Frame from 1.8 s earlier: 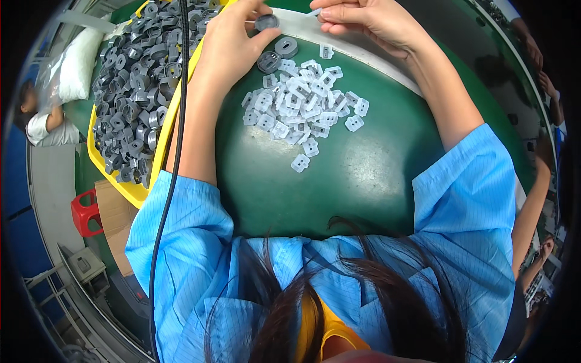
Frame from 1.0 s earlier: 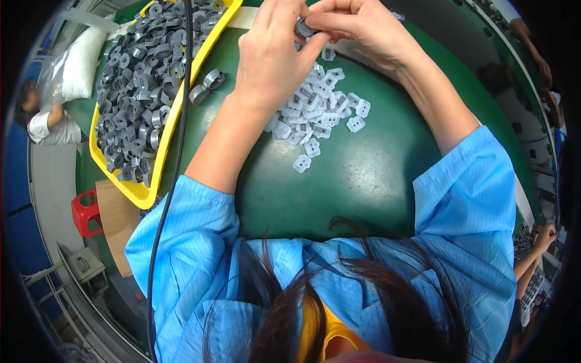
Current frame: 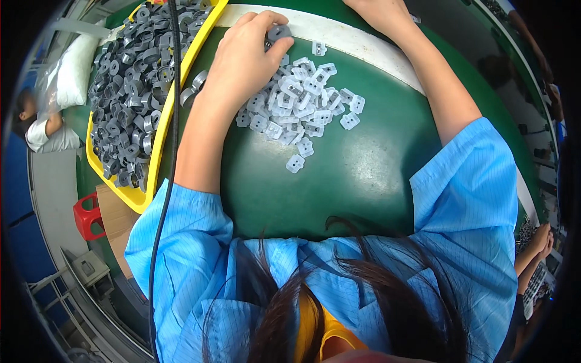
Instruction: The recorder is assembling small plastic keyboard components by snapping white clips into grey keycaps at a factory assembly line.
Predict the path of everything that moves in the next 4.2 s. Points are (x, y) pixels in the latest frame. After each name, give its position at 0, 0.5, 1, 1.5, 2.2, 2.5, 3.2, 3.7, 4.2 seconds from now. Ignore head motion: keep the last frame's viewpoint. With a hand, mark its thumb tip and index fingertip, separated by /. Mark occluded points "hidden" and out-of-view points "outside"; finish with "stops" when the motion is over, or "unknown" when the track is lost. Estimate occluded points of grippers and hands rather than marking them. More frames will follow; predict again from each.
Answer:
grey round keycap: (278, 34) (278, 17) (290, 14) (307, 32) hidden hidden hidden hidden hidden
grey round keycap: hidden (263, 33) (282, 31) (287, 40) (276, 13) (267, 16) (251, 23) (266, 11) hidden
white plastic clip: (319, 48) (314, 43) (309, 38) (305, 33) hidden hidden hidden hidden hidden
left hand: (289, 39)/(281, 18) (289, 27)/(270, 6) (300, 25)/(280, 5) (312, 44)/(306, 16) (290, 22)/(285, 6) (271, 22)/(260, 6) (258, 23)/(253, 13) (280, 30)/outside (291, 25)/outside
right hand: outside (311, 22)/(319, 24) (296, 11)/(299, 14) (313, 24)/(309, 19) outside (318, 3)/outside (279, 56)/(281, 47) (291, 26)/(287, 25) (293, 16)/(290, 16)

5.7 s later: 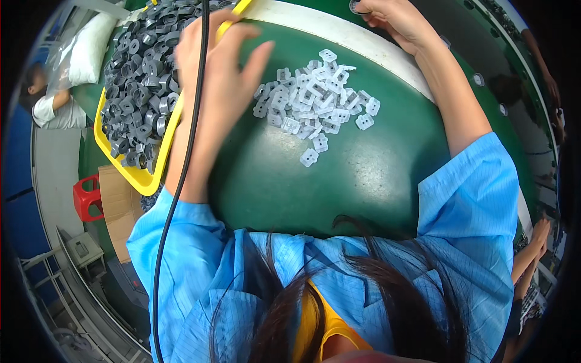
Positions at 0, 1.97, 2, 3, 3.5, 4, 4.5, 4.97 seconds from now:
grey round keycap: hidden (310, 28) (309, 31) (301, 23) (309, 22) (319, 22) (330, 30) (316, 18)
white plastic clip: (328, 55) (328, 17) (326, 20) hidden hidden hidden hidden hidden
white plastic clip: hidden hidden hidden (344, 64) (345, 50) (317, 20) (328, 31) (315, 21)
left hand: (262, 47)/(253, 30) (329, 35)/(322, 7) (327, 36)/(320, 7) (303, 36)/(297, 11) (321, 34)/(305, 8) (325, 33)/(314, 11) (335, 43)/(333, 16) (322, 30)/(310, 9)
right hand: (356, 7)/(353, 1) (331, 18)/(327, 18) (331, 21)/(327, 20) outside (340, 35)/(351, 45) (319, 18)/(326, 25) (333, 27)/(329, 27) (327, 17)/(329, 15)

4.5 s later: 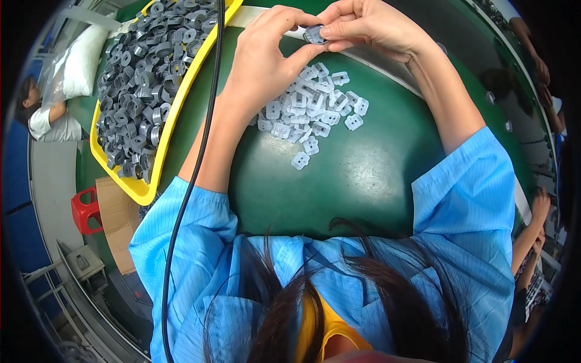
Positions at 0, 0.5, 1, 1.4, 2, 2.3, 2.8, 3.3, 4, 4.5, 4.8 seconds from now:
grey round keycap: (314, 34) (301, 23) (317, 33) (313, 24) hidden hidden hidden hidden hidden hidden hidden
grey round keycap: hidden hidden hidden hidden hidden hidden hidden (278, 31) (288, 18) (292, 26) (301, 26)
grey round keycap: hidden hidden hidden hidden hidden hidden hidden (266, 38) (276, 40) (284, 41) (282, 37)
white plastic clip: (313, 34) (299, 26) (319, 34) hidden hidden hidden hidden hidden hidden hidden hidden
white plastic clip: hidden hidden hidden hidden hidden hidden hidden (323, 56) (301, 15) hidden hidden
left hand: (320, 47)/(316, 20) (306, 35)/(293, 15) (318, 45)/(313, 22) (316, 37)/(308, 12) (191, 31)/(208, 10) (205, 28)/(203, 12) (223, 17)/(218, 10) (297, 44)/(283, 22) (301, 38)/(290, 23) (313, 43)/(301, 14) (299, 41)/(293, 0)
right hand: (317, 31)/(313, 31) (311, 21)/(313, 19) (316, 27)/(315, 28) (323, 26)/(315, 17) outside outside (349, 78)/(337, 61) (326, 60)/(332, 50) (305, 17)/(303, 19) (302, 27)/(304, 22) (301, 26)/(301, 21)

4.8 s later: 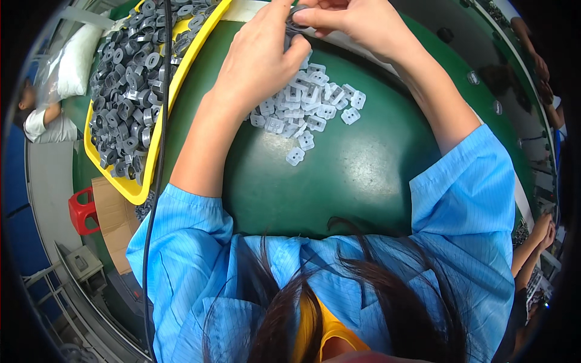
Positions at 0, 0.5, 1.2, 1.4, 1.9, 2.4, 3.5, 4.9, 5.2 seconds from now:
grey round keycap: (298, 16) (300, 12) (304, 9) (304, 7) outside (371, 2) hidden hidden hidden
grey round keycap: (278, 29) (275, 23) (280, 20) (281, 20) (260, 16) (274, 10) (306, 20) hidden hidden
grey round keycap: hidden hidden hidden hidden (290, 32) (290, 32) (290, 32) (285, 26) (292, 11)
white plastic clip: hidden (305, 50) (305, 50) (305, 50) (305, 50) hidden (305, 20) hidden hidden
white plastic clip: hidden hidden hidden hidden hidden hidden hidden (308, 59) (294, 6)
left hand: (295, 33)/outside (302, 28)/outside (309, 23)/outside (309, 20)/outside (271, 22)/(260, 5) (281, 29)/(268, 1) (316, 35)/(303, 10) (289, 29)/(277, 15) (278, 2)/(292, 10)
right hand: (298, 17)/(298, 12) (305, 16)/(308, 11) (304, 10)/(304, 3) (306, 8)/(304, 1) outside (296, 47)/(322, 44) (307, 19)/(303, 19) (310, 55)/(316, 53) (299, 5)/(304, 7)

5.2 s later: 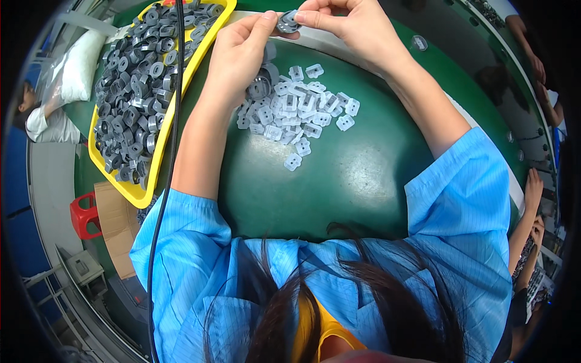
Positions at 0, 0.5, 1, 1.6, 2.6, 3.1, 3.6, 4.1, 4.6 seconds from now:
grey round keycap: (289, 23) (299, 31) (303, 26) (305, 26) hidden hidden hidden hidden hidden
grey round keycap: hidden hidden hidden hidden (254, 25) (297, 16) (307, 23) (296, 35) (350, 7)
white plastic clip: (290, 18) (298, 33) hidden hidden hidden hidden hidden hidden hidden
white plastic clip: (314, 71) (314, 71) (314, 71) (314, 71) (311, 76) (299, 15) (308, 25) hidden hidden
left hand: (275, 15)/(289, 22) (294, 26)/(290, 12) (303, 41)/(299, 13) (302, 44)/(294, 16) (268, 25)/(264, 15) (286, 27)/(277, 10) (296, 31)/(292, 15) (280, 12)/(295, 5) (276, 25)/(273, 14)
right hand: (295, 18)/(300, 19) (299, 24)/(300, 24) (303, 25)/(302, 21) (297, 25)/(294, 19) (319, 71)/(331, 65) (307, 14)/(310, 15) (306, 20)/(301, 20) (301, 36)/(297, 23) (348, 5)/(351, 4)

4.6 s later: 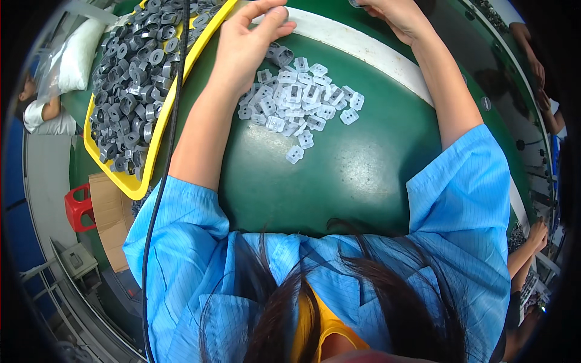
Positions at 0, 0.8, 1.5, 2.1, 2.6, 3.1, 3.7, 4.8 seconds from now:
grey round keycap: hidden (279, 12) (303, 19) (316, 12) hidden hidden hidden hidden
grey round keycap: (283, 57) (283, 57) hidden hidden (276, 16) (281, 16) (298, 13) (309, 21)
grey round keycap: (271, 51) (271, 51) hidden hidden hidden (260, 25) (275, 26) (291, 27)
white plastic clip: (300, 64) (314, 30) hidden hidden hidden hidden hidden hidden
white plastic clip: (318, 70) (318, 70) (318, 70) (318, 70) (318, 70) (318, 70) (300, 13) hidden
left hand: (282, 16)/(279, 5) (285, 25)/(276, 9) (310, 31)/(301, 8) (316, 31)/outside (285, 24)/(284, 8) (290, 32)/(283, 5) (308, 28)/(292, 7) (319, 33)/(313, 8)
right hand: (356, 1)/(358, 0) (307, 43)/(312, 41) (303, 17)/(305, 16) (314, 8)/(309, 1) (344, 24)/(343, 12) (321, 40)/(323, 34) (302, 13)/(302, 15) (309, 20)/(306, 20)

